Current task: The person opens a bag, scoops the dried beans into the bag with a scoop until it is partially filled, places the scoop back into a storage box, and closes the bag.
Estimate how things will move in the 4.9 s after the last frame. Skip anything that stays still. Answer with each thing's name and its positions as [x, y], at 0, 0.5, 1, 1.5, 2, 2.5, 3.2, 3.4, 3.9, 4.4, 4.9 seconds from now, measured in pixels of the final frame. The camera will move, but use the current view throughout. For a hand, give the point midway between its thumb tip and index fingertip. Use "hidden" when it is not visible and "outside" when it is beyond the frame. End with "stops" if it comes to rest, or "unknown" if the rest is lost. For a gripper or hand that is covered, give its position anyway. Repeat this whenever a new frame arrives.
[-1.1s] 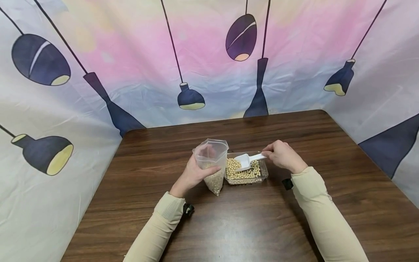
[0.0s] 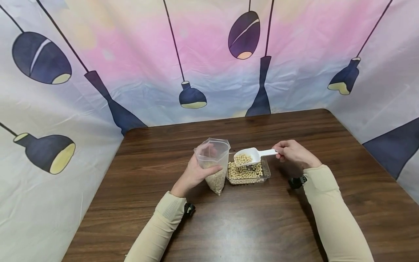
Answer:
white plastic scoop: [252, 156] [257, 144] [249, 130] [240, 130] [236, 134] [236, 133] [236, 134] [234, 140] [263, 135] [257, 156] [261, 163]
right hand: [270, 150] [276, 139] [272, 127] [266, 126] [262, 128] [262, 127] [263, 127] [259, 130] [275, 122] [253, 142] [263, 146]

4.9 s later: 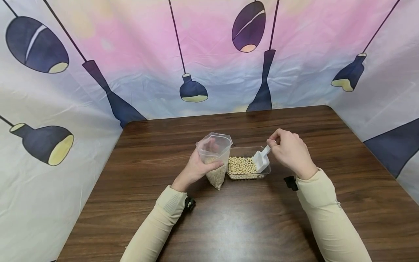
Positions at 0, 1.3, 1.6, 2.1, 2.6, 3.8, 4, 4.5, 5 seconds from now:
white plastic scoop: [262, 159] [247, 161] [249, 157] [252, 143] [247, 130] [237, 132] [237, 132] [236, 134] [261, 126]
right hand: [265, 141] [258, 151] [262, 148] [270, 137] [269, 126] [260, 127] [260, 127] [258, 130] [276, 120]

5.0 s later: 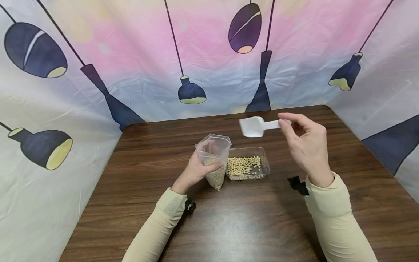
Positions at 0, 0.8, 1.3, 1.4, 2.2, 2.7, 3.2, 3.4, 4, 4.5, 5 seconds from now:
white plastic scoop: [259, 126] [258, 153] [248, 157] [246, 157] [248, 150] [249, 131] [240, 127] [237, 130] [234, 133] [235, 130] [258, 151]
right hand: [274, 119] [263, 138] [257, 147] [256, 149] [263, 142] [268, 127] [263, 123] [261, 124] [256, 127] [258, 127] [255, 137]

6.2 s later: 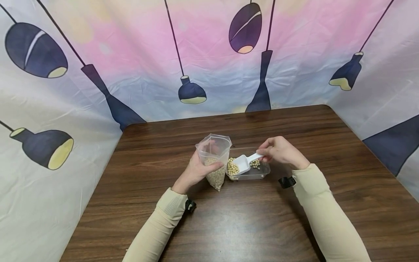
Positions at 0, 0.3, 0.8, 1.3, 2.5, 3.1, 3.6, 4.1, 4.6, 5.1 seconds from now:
white plastic scoop: [245, 162] [246, 162] [249, 150] [251, 126] [235, 130] [263, 149] [250, 156] [243, 159] [244, 159] [248, 149]
right hand: [255, 153] [258, 152] [264, 142] [273, 122] [259, 130] [263, 132] [258, 141] [253, 149] [256, 146] [262, 139]

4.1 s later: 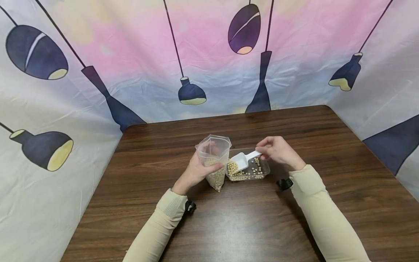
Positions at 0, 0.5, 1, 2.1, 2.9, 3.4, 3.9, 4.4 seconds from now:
white plastic scoop: [243, 160] [244, 159] [247, 150] [242, 127] [241, 127] [254, 158] [261, 162] [254, 165]
right hand: [253, 149] [255, 146] [262, 139] [268, 119] [262, 124] [249, 149] [259, 145] [264, 155]

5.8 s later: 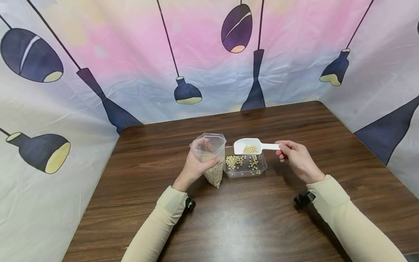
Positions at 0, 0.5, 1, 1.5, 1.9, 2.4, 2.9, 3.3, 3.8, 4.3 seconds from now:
white plastic scoop: [253, 146] [247, 127] [235, 123] [234, 123] [253, 137] [256, 149] [248, 153] [241, 156] [244, 157] [248, 138]
right hand: [272, 144] [272, 123] [260, 114] [256, 114] [256, 124] [257, 136] [258, 142] [253, 147] [259, 149] [268, 133]

